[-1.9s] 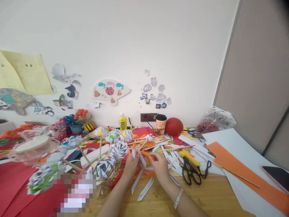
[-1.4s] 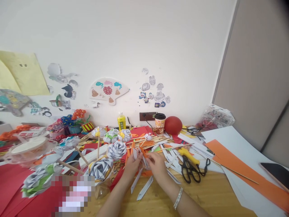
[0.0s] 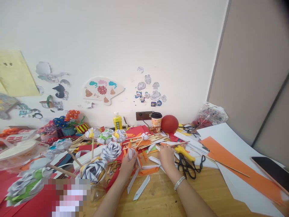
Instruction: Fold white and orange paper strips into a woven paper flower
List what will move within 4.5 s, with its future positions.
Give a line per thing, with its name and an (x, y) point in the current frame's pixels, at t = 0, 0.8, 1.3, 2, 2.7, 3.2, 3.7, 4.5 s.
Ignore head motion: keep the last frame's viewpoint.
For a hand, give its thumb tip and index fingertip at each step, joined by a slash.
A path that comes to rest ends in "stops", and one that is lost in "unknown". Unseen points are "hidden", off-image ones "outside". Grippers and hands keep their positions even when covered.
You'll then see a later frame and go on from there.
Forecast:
left hand: (139, 151)/(140, 157) (137, 151)/(137, 157) (139, 152)/(139, 158) (135, 150)/(133, 146) (136, 150)/(134, 147) (130, 150)/(138, 151) (132, 150)/(138, 152) (126, 150)/(135, 157)
right hand: (163, 149)/(160, 149) (146, 156)/(143, 151) (144, 157)/(140, 157) (139, 167)/(135, 160) (142, 159)/(138, 160) (140, 159)/(138, 158) (140, 160)/(139, 161) (138, 163)/(136, 165)

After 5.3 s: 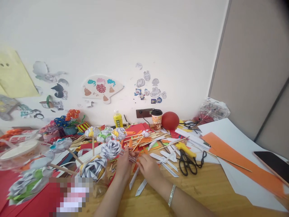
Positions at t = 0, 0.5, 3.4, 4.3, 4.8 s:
bundle of folded white and orange paper strips: (129, 156) (130, 154) (134, 153) (139, 155) (147, 170)
left hand: (130, 146)/(132, 148) (136, 154)/(129, 159) (142, 152)/(143, 151) (145, 154)/(146, 151) (157, 181)/(159, 180)
right hand: (139, 160)/(135, 161) (147, 156)/(148, 159) (144, 153)/(140, 147) (144, 151)/(144, 150) (129, 150)/(126, 150)

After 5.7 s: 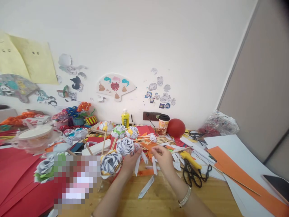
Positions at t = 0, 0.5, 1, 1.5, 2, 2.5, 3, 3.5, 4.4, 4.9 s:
folded white paper strip: hidden hidden hidden hidden (169, 149) (149, 155) hidden hidden hidden hidden
folded white paper strip: hidden hidden hidden hidden hidden hidden hidden (158, 153) (148, 156) hidden
left hand: (143, 149)/(142, 151) (148, 153)/(144, 159) (146, 151)/(144, 151) (144, 151)/(143, 152) (143, 148)/(142, 147) (150, 152)/(146, 159) unknown
right hand: (152, 149)/(150, 149) (153, 156)/(151, 158) (151, 158)/(147, 155) (175, 155)/(174, 156) (173, 151)/(170, 151) (152, 155)/(149, 149) (160, 158)/(157, 158) (162, 154)/(160, 154) (153, 156)/(150, 154) (146, 167)/(143, 157)

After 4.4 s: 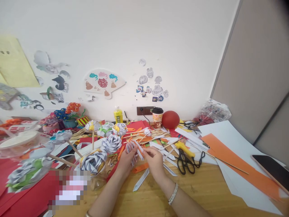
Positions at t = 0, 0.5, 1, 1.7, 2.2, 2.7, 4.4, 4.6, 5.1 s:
bundle of folded white and orange paper strips: (131, 148) (131, 149) (130, 150) (130, 149) (131, 150) (131, 151) (135, 155) stops
left hand: (137, 146)/(138, 148) (136, 145)/(137, 143) (136, 144)/(131, 139) (137, 145)/(132, 142) (139, 146)/(135, 144) (127, 142)/(136, 146) (135, 145)/(137, 142) (135, 145)/(137, 139) (135, 144)/(139, 143)
right hand: (145, 150)/(142, 149) (139, 162)/(136, 153) (140, 159)/(136, 152) (142, 153)/(140, 155) (141, 154)/(139, 155) (146, 149)/(145, 151) (137, 158)/(135, 149) (136, 157)/(132, 155) (137, 156)/(132, 153)

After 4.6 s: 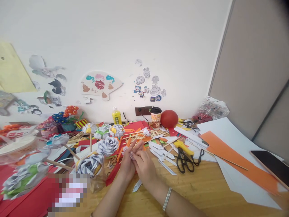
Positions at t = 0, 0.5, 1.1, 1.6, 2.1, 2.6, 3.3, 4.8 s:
left hand: (134, 146)/(136, 140) (133, 146)/(137, 144) (129, 145)/(133, 152) (122, 146)/(131, 151) (123, 145)/(128, 152) (138, 147)/(134, 157) (136, 146)/(135, 151) unknown
right hand: (135, 158)/(130, 156) (135, 157)/(130, 154) (134, 157)/(135, 161) (134, 161)/(133, 161) (135, 159)/(136, 159) (142, 154)/(140, 156) (135, 164)/(135, 143) (146, 147)/(146, 146)

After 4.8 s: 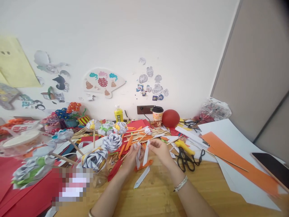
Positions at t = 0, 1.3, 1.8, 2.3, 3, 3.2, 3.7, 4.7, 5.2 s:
bundle of folded white and orange paper strips: hidden (144, 155) (142, 156) (143, 156) (144, 156) (143, 156) (144, 148) (147, 149) (147, 151)
right hand: (148, 145)/(148, 144) (147, 145)/(147, 145) (142, 149)/(143, 148) (142, 149)/(142, 149) (145, 148)/(145, 143) (146, 148)/(145, 144) (144, 149)/(142, 146) (146, 146)/(143, 145) (149, 145)/(146, 147)

